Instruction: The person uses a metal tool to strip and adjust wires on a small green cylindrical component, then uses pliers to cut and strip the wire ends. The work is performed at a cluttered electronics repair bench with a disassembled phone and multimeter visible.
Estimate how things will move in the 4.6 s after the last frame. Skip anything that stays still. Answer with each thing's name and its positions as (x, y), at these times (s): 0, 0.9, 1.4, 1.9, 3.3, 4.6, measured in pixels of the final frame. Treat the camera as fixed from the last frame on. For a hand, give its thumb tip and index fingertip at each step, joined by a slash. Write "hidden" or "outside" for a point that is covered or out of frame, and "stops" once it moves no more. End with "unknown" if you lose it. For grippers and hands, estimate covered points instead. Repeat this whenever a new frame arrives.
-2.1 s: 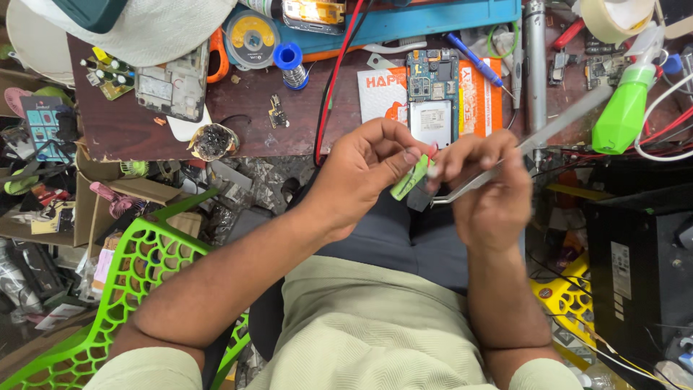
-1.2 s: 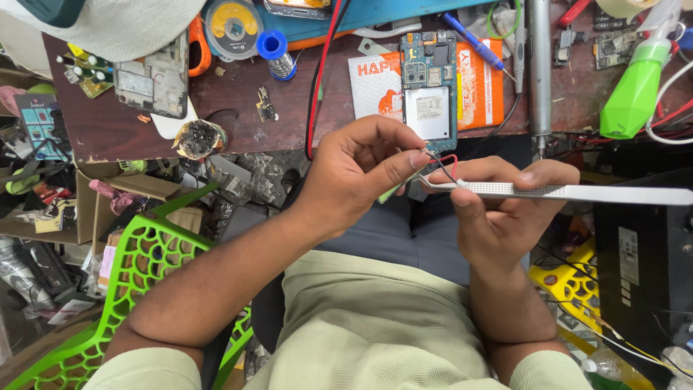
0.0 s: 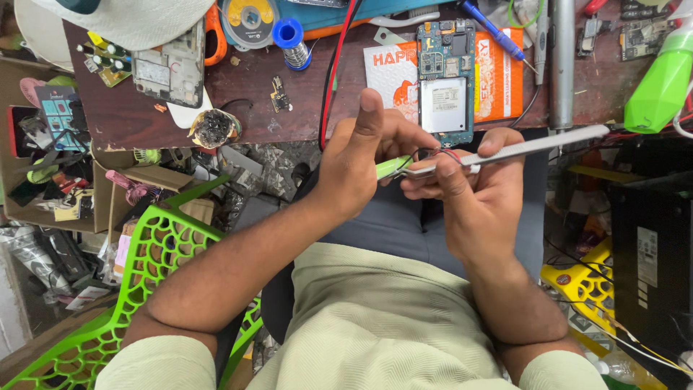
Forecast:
green cylindrical battery with red and black wires: (392, 167) (391, 164) (398, 161) (393, 160) (398, 159) (407, 150)
long metal tweezers: (504, 152) (514, 165) (484, 153) (512, 188) (528, 184) (531, 143)
left hand: (360, 97)/(431, 146) (343, 105)/(430, 132) (349, 92)/(420, 117) (331, 98)/(420, 113) (332, 97)/(407, 104) (370, 106)/(407, 103)
right hand: (450, 159)/(483, 147) (442, 167)/(484, 158) (451, 165)/(474, 148) (435, 176)/(477, 179) (457, 173)/(496, 173) (470, 148)/(487, 155)

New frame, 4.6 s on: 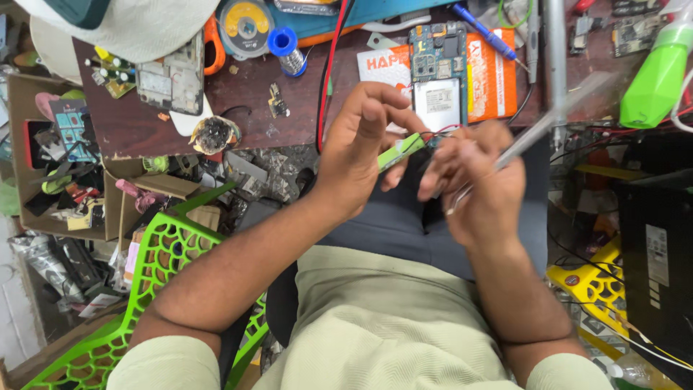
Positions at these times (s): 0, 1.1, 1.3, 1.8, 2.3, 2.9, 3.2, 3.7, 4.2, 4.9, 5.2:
long metal tweezers: (525, 141) (456, 225) (447, 216) (429, 215) (434, 209) (444, 163) (409, 145) (417, 171) (419, 182) (482, 155) (475, 152)
left hand: (362, 109)/(400, 104) (406, 130)/(421, 100) (407, 131)/(423, 93) (414, 129)/(422, 101) (422, 126)/(440, 115) (402, 103)/(414, 80) (410, 114)/(421, 100) (422, 128)/(446, 114) (419, 121)/(441, 112) (409, 127)/(398, 132) (410, 126)/(402, 138)
right hand: (465, 148)/(482, 154) (415, 161)/(446, 189) (410, 162)/(444, 191) (417, 171)/(437, 174) (420, 161)/(442, 174) (404, 162)/(409, 134) (393, 165)/(410, 152) (402, 173)/(409, 181) (398, 182)/(416, 195) (444, 157)/(445, 154) (434, 156)/(446, 149)

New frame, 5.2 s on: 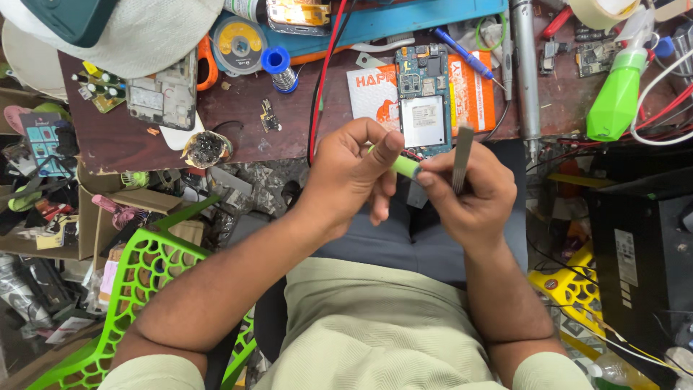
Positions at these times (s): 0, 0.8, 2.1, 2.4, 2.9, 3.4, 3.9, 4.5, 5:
green cylindrical battery with red and black wires: (396, 161) (415, 185) (402, 163) (359, 175) (365, 144) (394, 147) (396, 151) (395, 162) (403, 178)
long metal tweezers: (461, 166) (482, 188) (506, 152) (509, 151) (514, 150) (519, 149) (526, 116) (581, 184) (451, 301)
left hand: (402, 143)/(393, 153) (411, 183)/(413, 178) (407, 170)/(408, 157) (363, 187)/(362, 173) (350, 147)/(345, 121) (381, 139)/(386, 128) (391, 145)/(393, 144) (385, 155)/(396, 141) (396, 185)/(389, 163)
right hand: (423, 170)/(434, 164) (429, 184)/(458, 179) (462, 168)/(461, 164) (465, 148)/(460, 141) (474, 148)/(469, 151) (425, 165)/(466, 173) (447, 156)/(474, 164) (451, 186)/(490, 196) (414, 199)/(456, 236)

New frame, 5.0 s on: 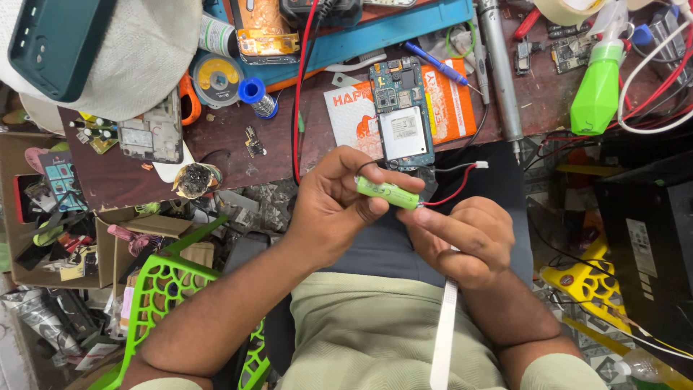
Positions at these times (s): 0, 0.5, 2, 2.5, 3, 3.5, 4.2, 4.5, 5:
green cylindrical battery with red and black wires: (388, 193) (387, 183) (355, 154) (394, 186) (408, 194) (427, 181) (409, 172) (402, 171) hidden
long metal tweezers: (447, 314) (538, 188) (507, 168) (503, 147) (468, 123) (533, 141) (535, 146) (551, 128) (507, 156)
left hand: (381, 201)/(373, 179) (381, 192)/(377, 172) (366, 161)/(344, 153) (406, 212)/(377, 193) (415, 219)/(395, 189) (409, 205)/(396, 189) (398, 185)/(399, 161) (388, 180)/(391, 158) (414, 203)/(406, 181)
right hand: (404, 212)/(447, 247) (418, 200)/(465, 205) (424, 175)/(465, 174) (405, 189)/(451, 177) (427, 189)/(445, 162) (438, 187)/(477, 169) (436, 177)/(479, 169) (458, 165)/(497, 161) (412, 196)/(457, 190)

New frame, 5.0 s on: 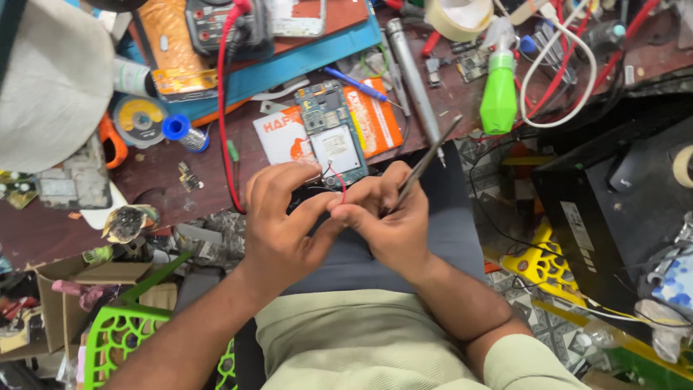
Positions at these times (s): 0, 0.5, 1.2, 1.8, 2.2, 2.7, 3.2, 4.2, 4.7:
green cylindrical battery with red and black wires: hidden hidden (309, 212) (314, 188) (293, 96) (314, 43) (311, 144) (274, 140) (276, 144)
long metal tweezers: (426, 160) (442, 76) hidden hidden hidden hidden hidden hidden hidden
corded soldering iron: hidden hidden hidden hidden hidden outside (414, 106) (356, 169) (363, 173)
left hand: (346, 215)/(332, 195) (312, 195)/(310, 209) (314, 180)/(325, 191) (310, 165)/(329, 168) (256, 85)/(273, 93) (274, 14)/(294, 22) (290, 119)/(297, 115) (266, 122)/(264, 131) (267, 124)/(265, 137)
right hand: (346, 209)/(388, 198) (450, 103)/(457, 80) outside outside unknown

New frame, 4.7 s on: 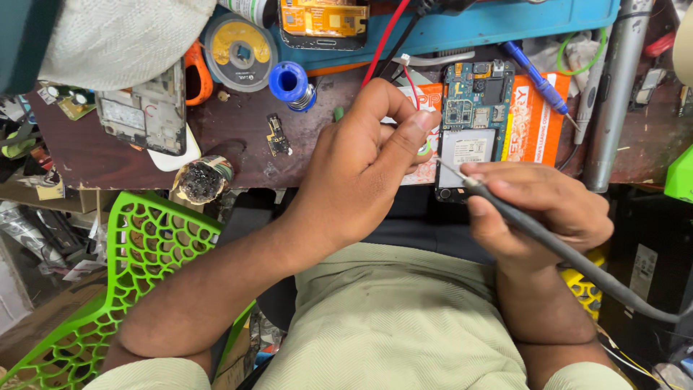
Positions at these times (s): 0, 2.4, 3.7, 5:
green cylindrical battery with red and black wires: (423, 147) hidden outside (549, 263)
left hand: (425, 120)/(407, 128) (442, 151)/(450, 145) (679, 319)/(673, 313) (559, 253)/(550, 254)
right hand: (475, 187)/(496, 177) outside outside outside

